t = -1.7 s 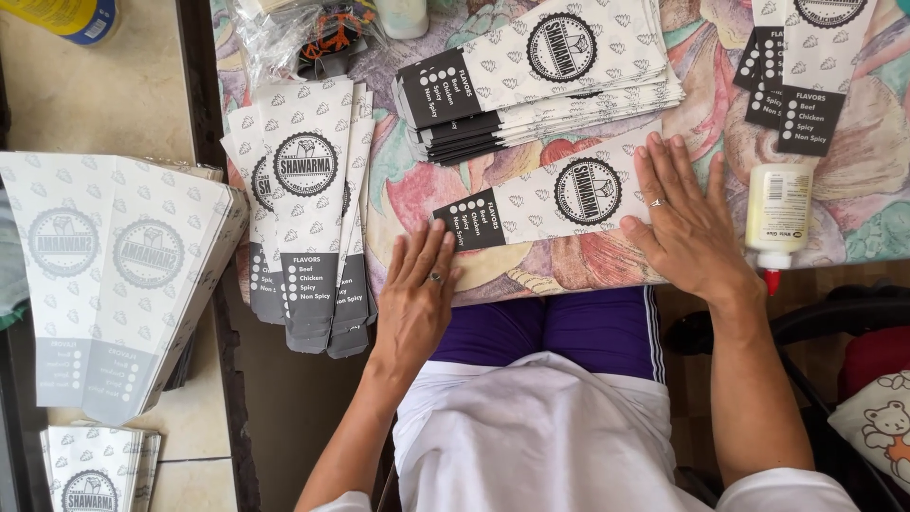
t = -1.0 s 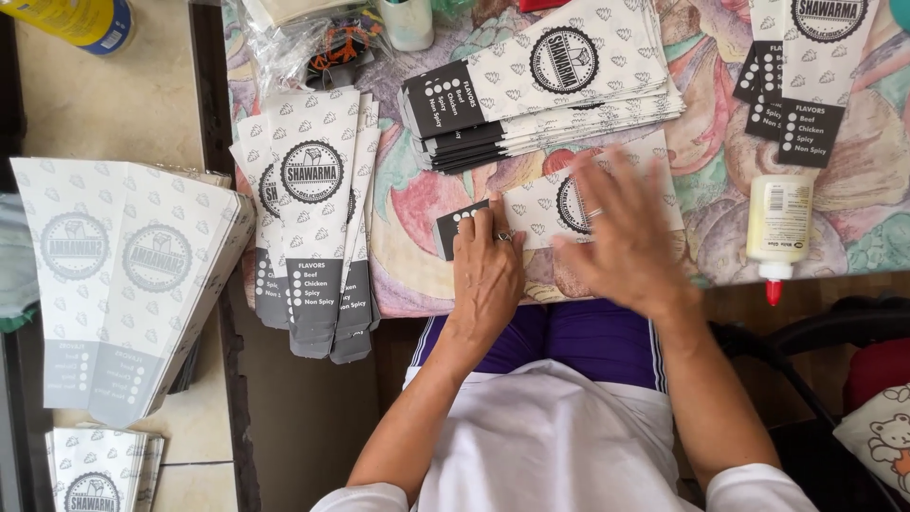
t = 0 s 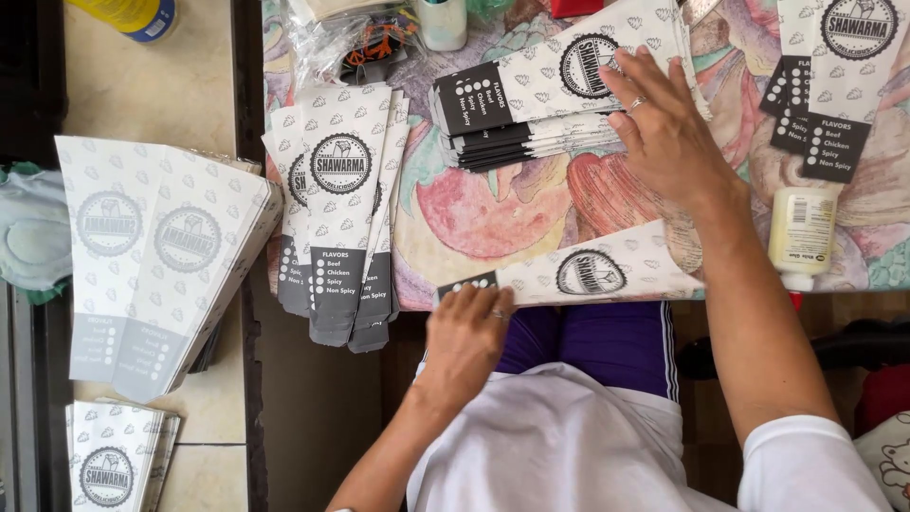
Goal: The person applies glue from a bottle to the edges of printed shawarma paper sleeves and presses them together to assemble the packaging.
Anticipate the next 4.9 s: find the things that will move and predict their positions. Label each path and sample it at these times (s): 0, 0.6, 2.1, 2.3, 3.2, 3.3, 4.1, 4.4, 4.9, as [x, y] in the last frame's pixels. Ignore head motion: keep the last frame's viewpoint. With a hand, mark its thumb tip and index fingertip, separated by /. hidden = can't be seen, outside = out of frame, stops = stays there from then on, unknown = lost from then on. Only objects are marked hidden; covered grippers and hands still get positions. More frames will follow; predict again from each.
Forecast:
glue bottle with red tip: [802, 238] [802, 238] [809, 225] [796, 225] [543, 240] [587, 229] [798, 221] stops
printed shawarma paper sleeve: [572, 276] [320, 201] stops
printed shawarma paper sleeve: [566, 73] [587, 206] [597, 206] [597, 207] [594, 190] [595, 188] [590, 208] stops
left hand: [502, 304]/[508, 289] [367, 241]/[357, 221] [540, 215]/[523, 221] [539, 214]/[521, 220] [530, 201]/[521, 205] [533, 206]/[522, 208] [517, 256]/[524, 248] stops
right hand: [618, 118]/[603, 67] [630, 242]/[626, 234] [798, 225]/[848, 233] [781, 227]/[834, 225] [533, 253]/[555, 233] [588, 238]/[618, 209] [668, 235]/[660, 234] [666, 232]/[664, 240] [672, 227]/[663, 232]

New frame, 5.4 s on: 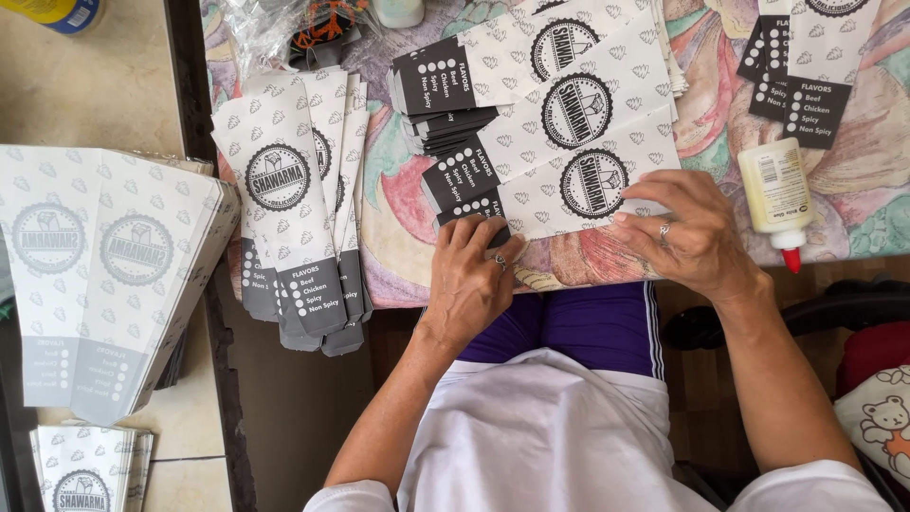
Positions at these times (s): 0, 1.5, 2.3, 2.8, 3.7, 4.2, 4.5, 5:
glue bottle with red tip: [776, 193] [776, 193] [776, 193] [776, 193] [776, 193] [776, 193] [782, 204] [839, 193]
printed shawarma paper sleeve: [567, 191] [570, 194] [570, 193] [537, 243] [290, 209] stops
printed shawarma paper sleeve: [550, 125] [550, 125] [550, 125] [554, 129] [561, 190] stops
left hand: [502, 254]/[519, 238] [522, 224]/[512, 166] [574, 270]/[560, 215] [481, 273]/[465, 227] [508, 241]/[522, 221] [506, 232]/[522, 228] [525, 220]/[512, 229] [513, 215]/[507, 220]
right hand: [612, 226]/[626, 222] [596, 206]/[649, 118] [624, 206]/[664, 118] [662, 117]/[683, 96] [701, 191]/[714, 170] [805, 189]/[851, 165] [763, 210]/[785, 205] [821, 196]/[897, 153]

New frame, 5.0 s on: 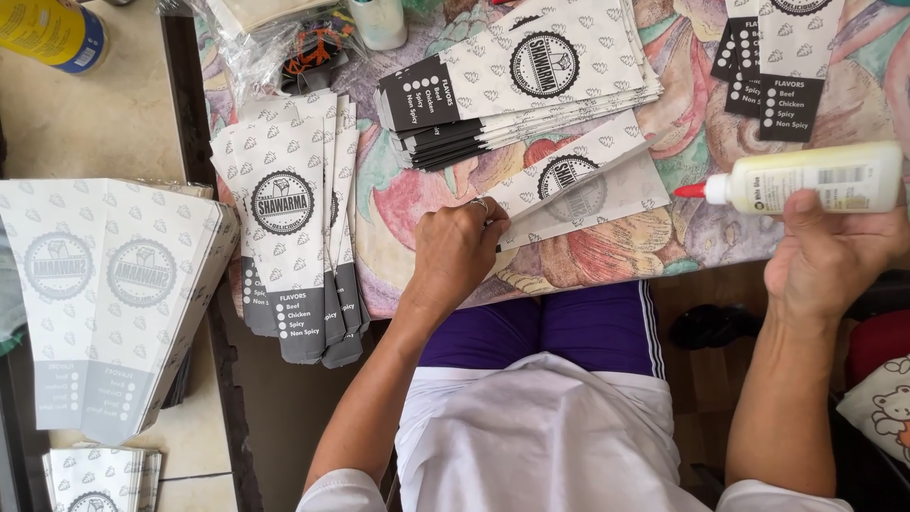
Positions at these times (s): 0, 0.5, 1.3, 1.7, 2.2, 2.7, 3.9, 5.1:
glue bottle with red tip: [803, 182] [759, 187] [635, 215] [526, 239] [690, 175] [736, 185] stops
left hand: [502, 222]/[496, 227] [496, 206]/[485, 212] [491, 200]/[486, 208] [493, 201]/[487, 202] [516, 234]/[503, 221] [486, 256]/[486, 245] [480, 259]/[489, 248] [523, 226]/[528, 191]
right hand: [795, 187]/[864, 141] [749, 190]/[795, 179] [631, 223]/[656, 200] [529, 254]/[545, 229] [700, 176]/[709, 156] [647, 213]/[644, 208] [621, 209]/[616, 211] [559, 224]/[547, 176]

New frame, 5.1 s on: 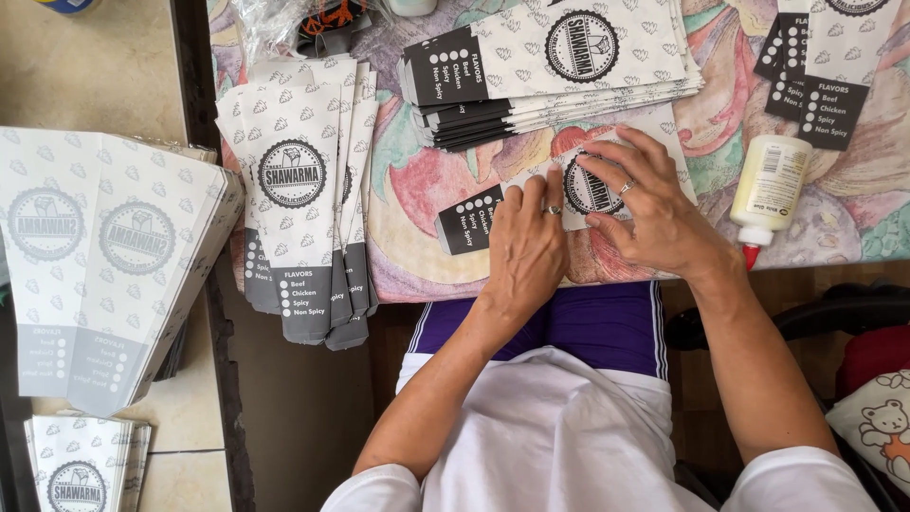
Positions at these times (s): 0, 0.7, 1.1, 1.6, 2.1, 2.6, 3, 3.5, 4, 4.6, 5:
glue bottle with red tip: [768, 191] [768, 191] [768, 191] [768, 191] [768, 191] [768, 191] [767, 189] [842, 191] [789, 206] [669, 211] [544, 212]
printed shawarma paper sleeve: [567, 191] [569, 186] [567, 189] [569, 191] [560, 247] [307, 190] stops
printed shawarma paper sleeve: [552, 53] [552, 53] [552, 53] [552, 53] [553, 53] [574, 172] [574, 180] [574, 179] [579, 178] [576, 177] [578, 165]
left hand: [545, 215]/[553, 179] [553, 205]/[563, 153] [459, 245]/[450, 214] [555, 268]/[532, 212] [491, 298]/[512, 273] [321, 230]/[295, 211] [520, 223]/[530, 192] [509, 206]/[504, 212] [508, 184]/[500, 186] [503, 179]/[493, 188] [503, 171]/[498, 174]
right hand: [582, 215]/[576, 164] [578, 201]/[606, 129] [565, 223]/[608, 128] [612, 190]/[636, 127] [636, 95]/[628, 37] [653, 207]/[620, 198] [752, 201]/[815, 168] [839, 202]/[884, 180] [781, 209]/[829, 205] [663, 220]/[699, 205] [540, 226]/[568, 204]

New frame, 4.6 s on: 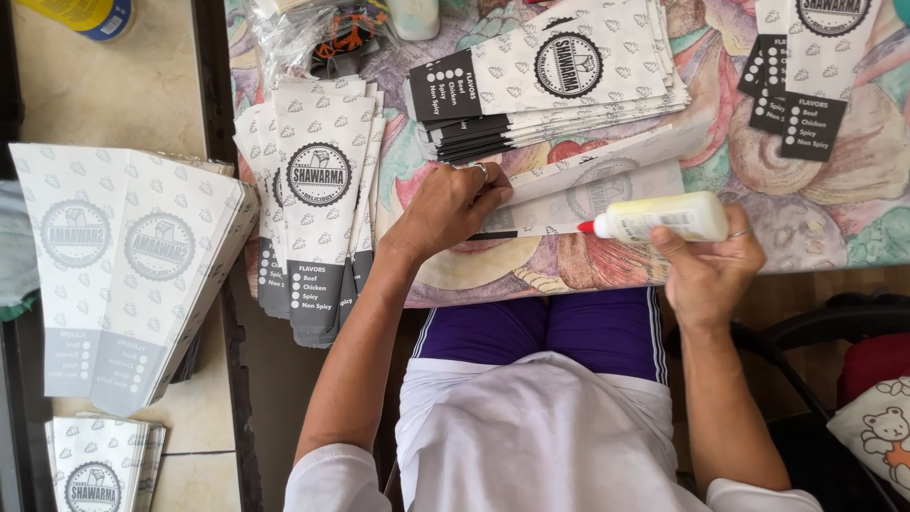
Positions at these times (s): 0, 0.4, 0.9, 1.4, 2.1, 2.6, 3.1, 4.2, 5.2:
glue bottle with red tip: [661, 220] [543, 222] [662, 225] [667, 265] [783, 206] [783, 206] [776, 195] [761, 223] [550, 224]
printed shawarma paper sleeve: [573, 189] [575, 178] [569, 196] [572, 195] [562, 263] [327, 210] stops
printed shawarma paper sleeve: [540, 71] [540, 71] [540, 71] [540, 71] [540, 71] [558, 129] [578, 197] [580, 195] [581, 182]
left hand: [504, 191]/[494, 200] [504, 184]/[499, 186] [521, 246]/[532, 217] [526, 254]/[537, 235] [505, 296]/[524, 290] [305, 259]/[279, 250] [529, 243]/[535, 220] [519, 202]/[506, 204] [512, 190]/[508, 193]
right hand: [656, 229]/[690, 215] [540, 235]/[566, 215] [681, 227]/[695, 183] [695, 252]/[677, 211] [731, 129]/[744, 102] [608, 154]/[589, 154] [757, 208]/[802, 155] [742, 222]/[786, 207] [538, 235]/[564, 209]

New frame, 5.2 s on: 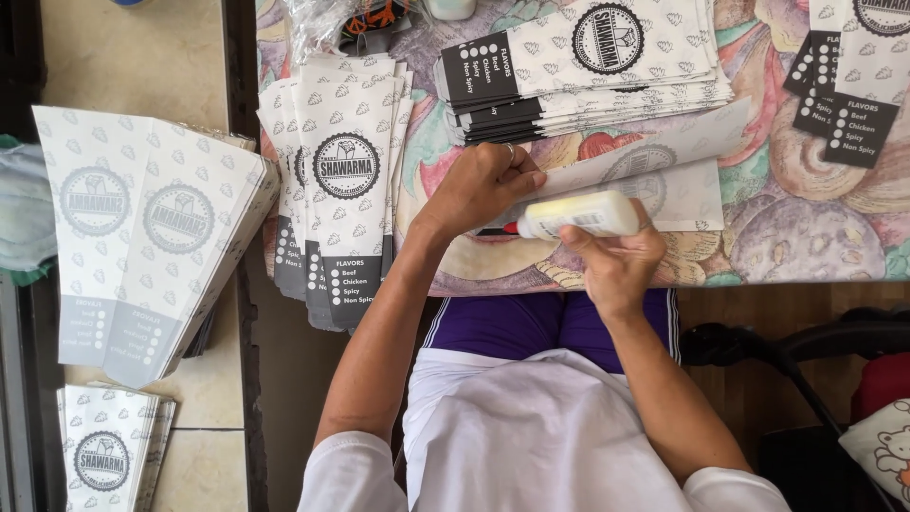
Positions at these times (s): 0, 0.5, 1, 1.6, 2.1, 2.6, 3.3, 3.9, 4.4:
glue bottle with red tip: [574, 218] [797, 205] [797, 215] stops
printed shawarma paper sleeve: [609, 176] [602, 193] [607, 192] [606, 192] [602, 188] [604, 191] [603, 196] [365, 191] [347, 190]
printed shawarma paper sleeve: [580, 47] [580, 47] [580, 47] [580, 47] [580, 47] [580, 47] [580, 47] [578, 75] [589, 115]
left hand: [537, 180]/[532, 184] [549, 230]/[549, 227] [552, 228]/[557, 224] [551, 231]/[553, 230] [505, 255]/[516, 234] [607, 224]/[588, 166] [610, 309]/[582, 209] [341, 245]/[312, 220] [412, 198]/[407, 176]
right hand: [561, 228]/[590, 203] [799, 197]/[804, 194] [679, 224]/[675, 224] [675, 222]/[672, 220] [618, 223]/[633, 152] [632, 229]/[663, 141] [637, 251]/[712, 175] [608, 113]/[597, 105] [637, 163]/[635, 141]

